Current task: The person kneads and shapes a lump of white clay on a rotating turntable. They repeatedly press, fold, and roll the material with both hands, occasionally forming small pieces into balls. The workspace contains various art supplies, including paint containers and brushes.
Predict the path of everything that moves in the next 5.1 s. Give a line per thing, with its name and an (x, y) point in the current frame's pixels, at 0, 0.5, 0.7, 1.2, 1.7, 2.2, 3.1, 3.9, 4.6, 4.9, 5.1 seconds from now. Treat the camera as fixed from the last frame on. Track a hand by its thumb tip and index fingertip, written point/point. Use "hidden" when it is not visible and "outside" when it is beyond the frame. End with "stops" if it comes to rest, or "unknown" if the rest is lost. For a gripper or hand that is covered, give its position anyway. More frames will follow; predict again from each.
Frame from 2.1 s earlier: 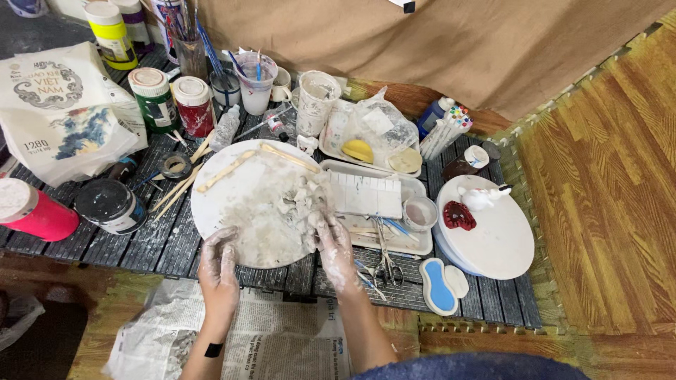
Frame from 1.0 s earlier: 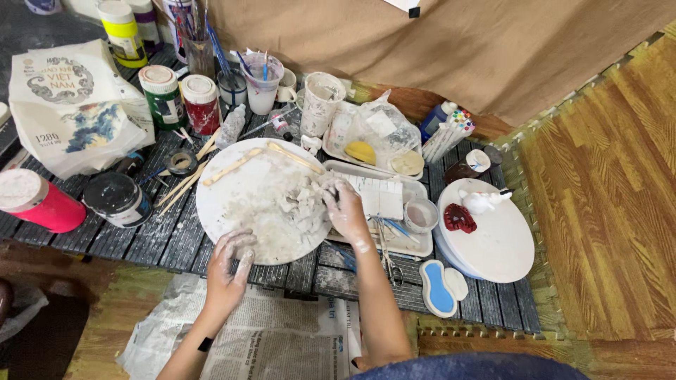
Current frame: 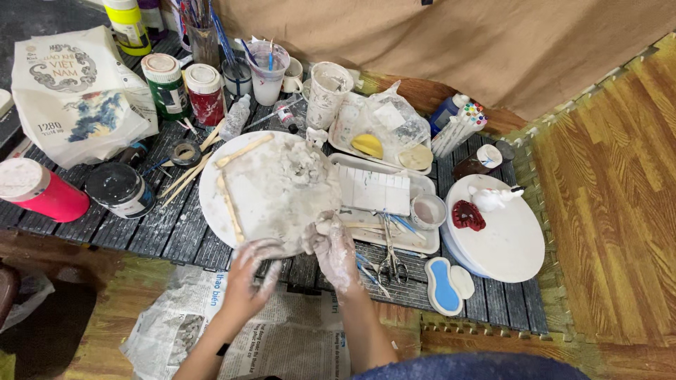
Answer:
small ball of white clay: (324, 225) (297, 243) (294, 244) (288, 247) (289, 246) (286, 242) (278, 238) (267, 230) (268, 217) (275, 225) (277, 229)
left hand: (279, 264)/(280, 249) (277, 260)/(278, 248) (279, 258)/(279, 242) (289, 260)/(284, 241) (285, 261)/(281, 241) (281, 256)/(279, 239) (276, 251)/(276, 235) (271, 243)/(253, 221) (273, 243)/(265, 210) (304, 262)/(306, 238) (316, 271)/(307, 251)
right hand: (336, 222)/(320, 218) (318, 237)/(302, 230) (293, 252)/(302, 232) (289, 258)/(297, 241) (293, 257)/(302, 243) (319, 247)/(323, 227) (285, 260)/(293, 234) (273, 256)/(276, 241) (300, 245)/(306, 231) (282, 252)/(286, 235) (280, 252)/(286, 233)

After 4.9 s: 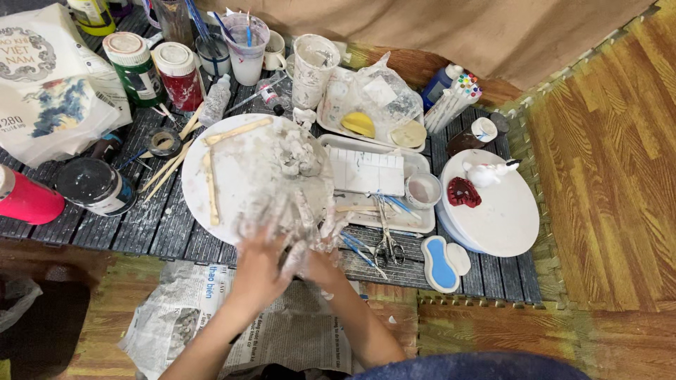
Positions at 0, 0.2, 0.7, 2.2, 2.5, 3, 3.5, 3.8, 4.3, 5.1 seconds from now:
small ball of white clay: (262, 216) (264, 221) (270, 224) (264, 228) (264, 228) (265, 228) (264, 230) hidden hidden hidden
left hand: (295, 255)/(296, 229) (308, 263)/(297, 242) (319, 269)/(296, 241) (296, 275)/(293, 239) (245, 286)/(282, 243) (286, 263)/(278, 235) (277, 260)/(282, 253) (289, 269)/(287, 247) (301, 257)/(290, 238) (287, 218)/(300, 215)
right hand: (271, 245)/(275, 226) (269, 244)/(274, 224) (266, 246)/(272, 220) (285, 278)/(282, 253) (266, 274)/(258, 244) (264, 269)/(261, 226) (262, 265)/(263, 222) (262, 263)/(263, 223) (265, 263)/(262, 231) (266, 262)/(263, 247)

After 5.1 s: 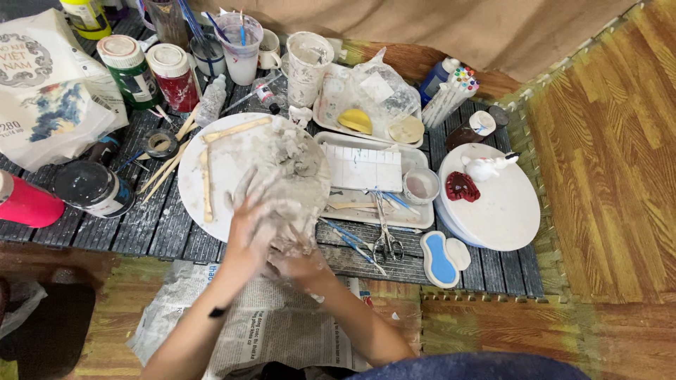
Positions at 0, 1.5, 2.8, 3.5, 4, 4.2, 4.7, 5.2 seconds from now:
left hand: (280, 217)/(294, 214) (275, 186)/(260, 134) (249, 216)/(272, 210) (191, 274)/(204, 198) (220, 249)/(257, 193) (177, 244)/(228, 188) (175, 225)/(232, 181) (191, 220)/(243, 183)
right hand: (262, 262)/(260, 247) (274, 255)/(278, 243) (250, 234)/(250, 197) (227, 304)/(224, 218) (220, 270)/(228, 207) (263, 266)/(260, 207) (253, 289)/(257, 221) (181, 235)/(229, 172)

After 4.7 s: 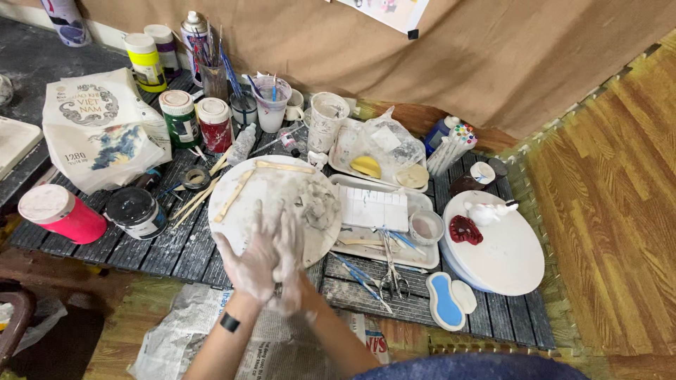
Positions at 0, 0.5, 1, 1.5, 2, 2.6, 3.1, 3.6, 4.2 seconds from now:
left hand: (210, 239)/(260, 207) (222, 238)/(268, 210) (209, 234)/(253, 203) (202, 238)/(243, 186) (234, 279)/(224, 221) (219, 235)/(263, 204) (212, 251)/(269, 213) (226, 243)/(237, 203) (216, 252)/(224, 215)
right hand: (274, 293)/(282, 233) (218, 243)/(262, 193) (262, 304)/(260, 234) (279, 263)/(270, 217) (246, 274)/(238, 233) (257, 265)/(256, 214) (258, 257)/(274, 232) (276, 241)/(265, 226) (254, 251)/(243, 228)

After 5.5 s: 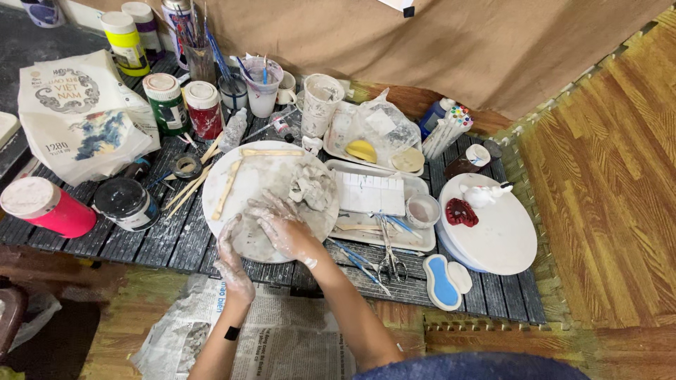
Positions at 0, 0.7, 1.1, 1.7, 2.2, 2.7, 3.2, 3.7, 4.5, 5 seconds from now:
left hand: (215, 261)/(234, 220) (235, 243)/(238, 219) (301, 213)/(288, 188) (313, 222)/(282, 192) (285, 217)/(281, 191) (282, 270)/(288, 242) (303, 219)/(291, 194) (304, 216)/(282, 191) (278, 277)/(271, 253) (288, 276)/(269, 256)
right hand: (261, 223)/(250, 210) (319, 205)/(312, 196) (335, 207)/(330, 198) (341, 208)/(332, 203) (341, 206)/(332, 202) (336, 209)/(326, 209) (335, 210)/(325, 210) (337, 210)/(326, 209) (293, 256)/(295, 235) (284, 261)/(293, 236)

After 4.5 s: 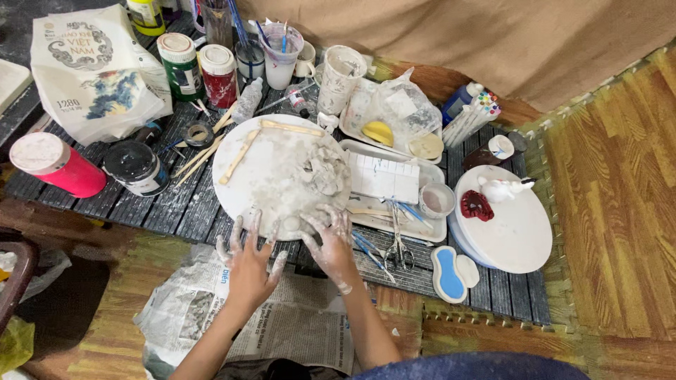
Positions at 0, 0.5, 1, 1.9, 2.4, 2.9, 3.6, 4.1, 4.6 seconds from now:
left hand: (284, 256)/(278, 231) (293, 256)/(275, 234) (285, 261)/(279, 236) (296, 266)/(279, 240) (286, 266)/(273, 250) (282, 254)/(268, 240) (287, 256)/(265, 220) (289, 264)/(275, 233) (296, 280)/(290, 251)
right hand: (299, 236)/(304, 214) (291, 240)/(301, 215) (287, 239)/(301, 212) (293, 241)/(296, 222) (283, 255)/(294, 227) (296, 241)/(307, 223) (293, 238)/(301, 216) (302, 235)/(306, 213) (302, 235)/(305, 216)

